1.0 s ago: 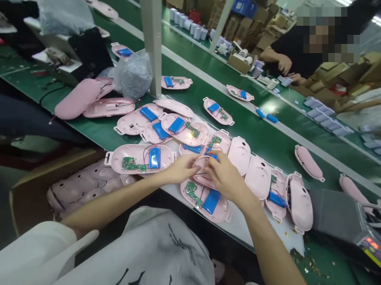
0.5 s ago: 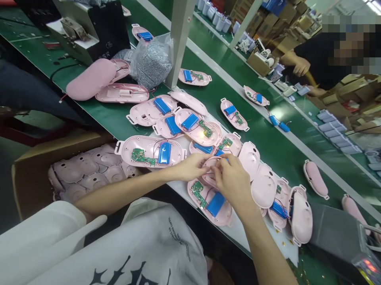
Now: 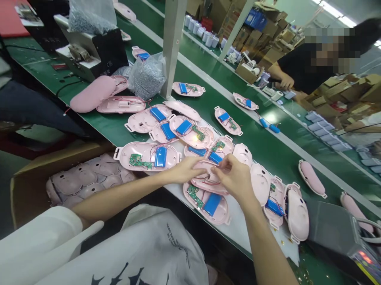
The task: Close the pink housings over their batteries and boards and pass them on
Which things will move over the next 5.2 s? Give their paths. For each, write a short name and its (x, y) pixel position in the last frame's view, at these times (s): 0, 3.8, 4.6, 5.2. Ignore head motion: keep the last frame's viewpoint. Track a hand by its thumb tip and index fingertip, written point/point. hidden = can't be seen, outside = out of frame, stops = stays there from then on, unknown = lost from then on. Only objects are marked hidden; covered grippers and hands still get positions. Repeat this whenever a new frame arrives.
pink housing lid with wires: hidden outside (235, 190) (217, 177)
left hand: (208, 171)/(211, 165) (221, 180)/(216, 177) (218, 182)/(216, 169) (222, 177)/(208, 175)
right hand: (215, 167)/(224, 169) outside (226, 194)/(230, 187) (217, 176)/(218, 167)

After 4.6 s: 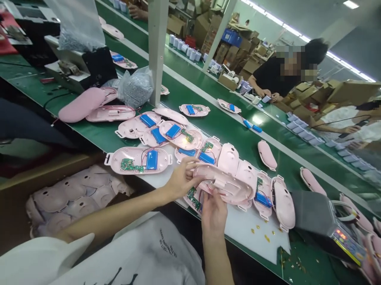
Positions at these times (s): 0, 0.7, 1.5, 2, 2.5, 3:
pink housing lid with wires: (221, 184) (206, 174) hidden hidden (214, 177) (204, 173)
left hand: (205, 177)/(204, 166) (209, 173)/(197, 173) unknown
right hand: (214, 189)/(218, 183) (205, 173)/(206, 165) (366, 266)/(353, 259) (345, 242)/(336, 240) (305, 215)/(297, 217) (203, 168)/(202, 172)

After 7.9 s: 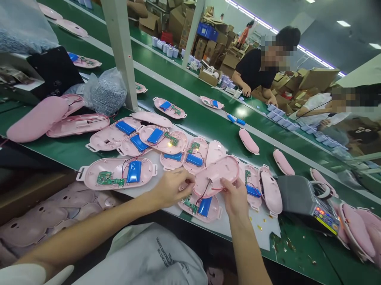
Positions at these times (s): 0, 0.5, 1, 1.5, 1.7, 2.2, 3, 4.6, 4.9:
pink housing lid with wires: (217, 176) (214, 182) (209, 183) (212, 188) (220, 191) (204, 190) (198, 185) (208, 179) (196, 177)
left hand: (191, 184)/(192, 187) (198, 176)/(196, 166) (192, 179)/(194, 170) (190, 186)/(194, 181) (190, 187)/(192, 187) (192, 183)/(193, 184) (188, 178)/(190, 168) (199, 176)/(193, 169) (193, 175)/(196, 168)
right hand: (220, 177)/(225, 171) (216, 188)/(225, 178) (207, 172)/(203, 170) (212, 177)/(207, 176) (220, 177)/(216, 174) (204, 181)/(197, 174) (197, 174)/(192, 169) (311, 222)/(290, 219) (199, 175)/(198, 177)

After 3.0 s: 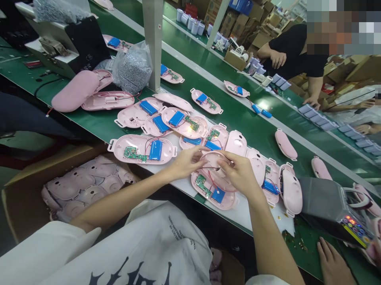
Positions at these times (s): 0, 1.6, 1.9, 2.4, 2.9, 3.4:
pink housing lid with wires: (218, 170) (227, 166) (216, 162) (212, 162) (218, 165) (217, 171)
left hand: (209, 162)/(211, 153) (220, 161)/(213, 155) (213, 160)/(216, 154) (209, 160)/(215, 156) (209, 161)/(213, 155) (218, 167)/(215, 163)
right hand: (219, 159)/(213, 154) (341, 227)/(314, 220) (221, 160)/(219, 163) (214, 157)/(213, 161) (219, 157)/(227, 158) (228, 167)/(227, 165)

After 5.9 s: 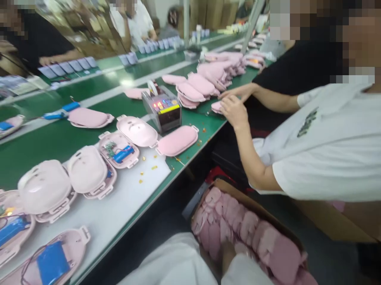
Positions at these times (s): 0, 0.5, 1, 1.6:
pink housing lid with wires: hidden hidden (141, 230) outside

